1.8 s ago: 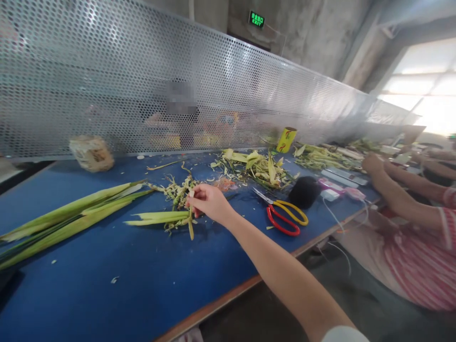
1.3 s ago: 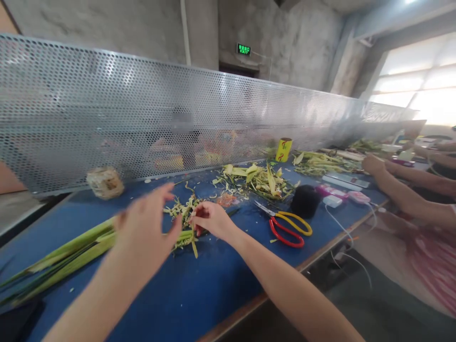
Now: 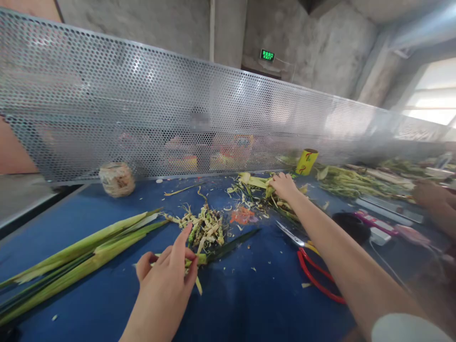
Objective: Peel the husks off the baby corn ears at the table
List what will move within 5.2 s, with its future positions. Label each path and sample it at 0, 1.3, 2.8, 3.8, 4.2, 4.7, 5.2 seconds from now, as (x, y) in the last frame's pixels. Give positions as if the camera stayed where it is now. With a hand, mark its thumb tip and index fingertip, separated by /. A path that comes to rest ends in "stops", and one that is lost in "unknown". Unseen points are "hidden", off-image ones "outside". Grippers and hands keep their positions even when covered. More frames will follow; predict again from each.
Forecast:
broad pale green corn husk: (194, 259) (189, 250) (174, 284) (174, 284) (174, 284) (174, 284) (163, 280)
thin pale husk strip: (198, 284) (198, 284) hidden (197, 242) (182, 240) (163, 241) (136, 237)
pile of loose corn husks: (274, 193) (277, 189) (291, 201) stops
left hand: (189, 252)/(188, 226) (183, 253)/(184, 227) (179, 241)/(177, 215) (180, 251)/(173, 227) (170, 246)/(164, 230) (172, 248)/(166, 220) (142, 239)/(142, 218)
right hand: (276, 189)/(271, 186) (269, 179)/(271, 178) (189, 248)/(184, 249) (194, 251)/(194, 266) (193, 251)/(184, 257) (194, 250)/(185, 260) (195, 258)/(193, 254)

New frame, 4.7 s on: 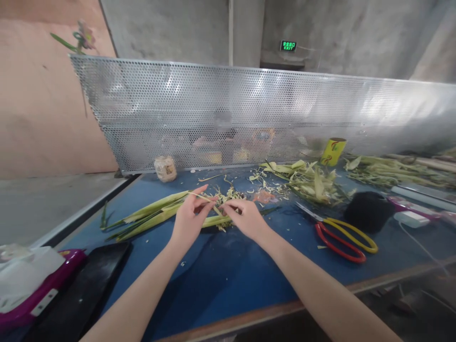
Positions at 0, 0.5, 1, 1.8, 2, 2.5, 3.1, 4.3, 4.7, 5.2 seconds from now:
broad pale green corn husk: (214, 221) (208, 223) (210, 214) (210, 194) (204, 196) (209, 192) (223, 212) (161, 175) (141, 167) (139, 165)
thin pale husk strip: (207, 199) (191, 194) (177, 193) hidden hidden hidden hidden (176, 220) stops
left hand: (214, 202)/(207, 187) (194, 196)/(193, 183) (177, 204)/(169, 184) (204, 196)/(183, 181) (210, 196)/(188, 183) (208, 195)/(194, 182) (221, 218)/(209, 191) (155, 190)/(138, 185) (137, 187)/(115, 184) (136, 187)/(114, 183)
right hand: (228, 205)/(222, 213) (228, 216)/(225, 214) (230, 215)/(231, 214) (227, 206)/(234, 206) (223, 211)/(229, 209) (228, 204)/(227, 212) (232, 207)/(232, 211) (227, 204)/(232, 207) (184, 188)/(180, 193) (207, 204)/(202, 210)

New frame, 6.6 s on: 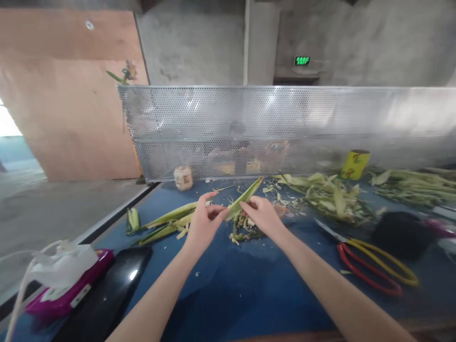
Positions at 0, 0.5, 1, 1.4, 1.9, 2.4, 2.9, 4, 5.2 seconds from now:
broad pale green corn husk: (244, 199) (250, 206) (254, 204) (255, 205) (255, 204) (250, 211) (248, 211) (270, 218) (262, 221)
short green corn piece: (133, 219) (135, 216) (172, 207) (195, 202) hidden hidden hidden hidden hidden
left hand: (228, 210)/(219, 195) (169, 207)/(167, 200) (145, 209)/(138, 209) (181, 208)/(181, 194) (175, 225)/(180, 199) (246, 217)/(235, 196) (240, 217)/(230, 198) (247, 228)/(239, 200) (243, 229)/(240, 198)
right hand: (242, 202)/(244, 212) (250, 211)/(257, 223) (254, 209)/(259, 221) (254, 209)/(260, 221) (255, 210)/(259, 221) (249, 216)/(253, 224) (248, 215)/(255, 225) (262, 234)/(255, 233) (263, 223)/(260, 234)

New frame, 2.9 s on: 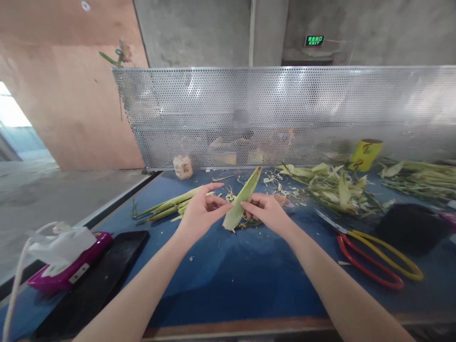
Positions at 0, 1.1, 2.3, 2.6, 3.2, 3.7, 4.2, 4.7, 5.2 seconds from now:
broad pale green corn husk: (242, 199) (261, 207) (253, 210) (248, 205) (231, 196) (217, 182) (220, 183) (239, 199) (245, 208)
red and yellow scissors: (370, 252) (370, 252) (370, 252) (370, 252) (370, 252) (357, 245) (357, 240) (351, 233) (419, 227)
left hand: (232, 205)/(224, 187) (237, 216)/(231, 187) (232, 217)/(232, 186) (232, 209)/(230, 187) (227, 199)/(221, 189) (212, 190)/(204, 182) (214, 192)/(206, 183) (228, 203)/(224, 194) (234, 210)/(232, 201)
right hand: (242, 204)/(248, 215) (251, 223)/(244, 221) (253, 212)/(250, 223) (250, 206)/(255, 219) (309, 216)/(309, 217) (362, 248)/(371, 254) (374, 254)/(371, 245) (338, 230)/(359, 237) (396, 236)/(411, 215)

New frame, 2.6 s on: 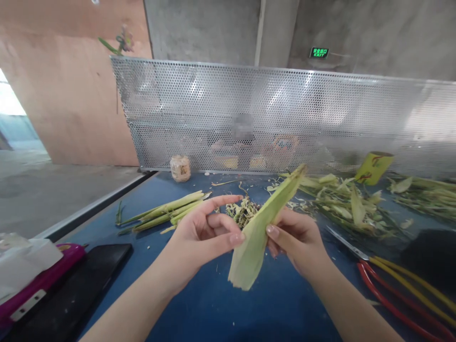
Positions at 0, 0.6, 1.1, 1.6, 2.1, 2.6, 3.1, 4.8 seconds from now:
broad pale green corn husk: (264, 226) (236, 207) (220, 189) (224, 192) (246, 212) (253, 224) (257, 228) (257, 226)
red and yellow scissors: (399, 285) (399, 285) (386, 277) (388, 273) (388, 268) outside hidden outside
left hand: (243, 232)/(239, 199) (232, 213)/(224, 198) (213, 199)/(204, 189) (217, 202)/(206, 190) (233, 217)/(227, 204) (240, 226)/(237, 214) (243, 231)/(242, 220) (241, 228)/(239, 218)
right hand: (267, 228)/(272, 246) (328, 238)/(327, 239) (392, 282)/(402, 289) (411, 293)/(403, 278) (366, 259)/(390, 268) (448, 275)/outside unknown

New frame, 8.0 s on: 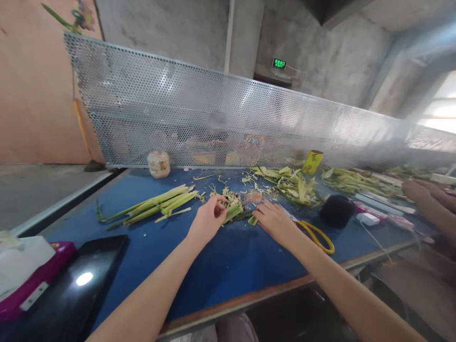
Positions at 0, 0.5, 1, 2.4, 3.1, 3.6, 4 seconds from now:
broad pale green corn husk: (232, 212) (236, 217) (223, 208) (238, 210) (238, 203) (238, 211) (235, 214)
small pointed husk tip: (253, 219) (270, 203) hidden hidden hidden hidden hidden
left hand: (226, 210)/(227, 204) (229, 215)/(232, 207) (217, 205)/(217, 197) (236, 207)/(224, 193) (238, 191)/(225, 183) (233, 197)/(219, 180) (232, 199)/(219, 178)
right hand: (261, 219)/(257, 218) (280, 208)/(275, 207) (224, 202)/(232, 216) (235, 199)/(236, 203) (241, 191)/(243, 196) (236, 200)/(241, 202) (238, 192)/(235, 202)

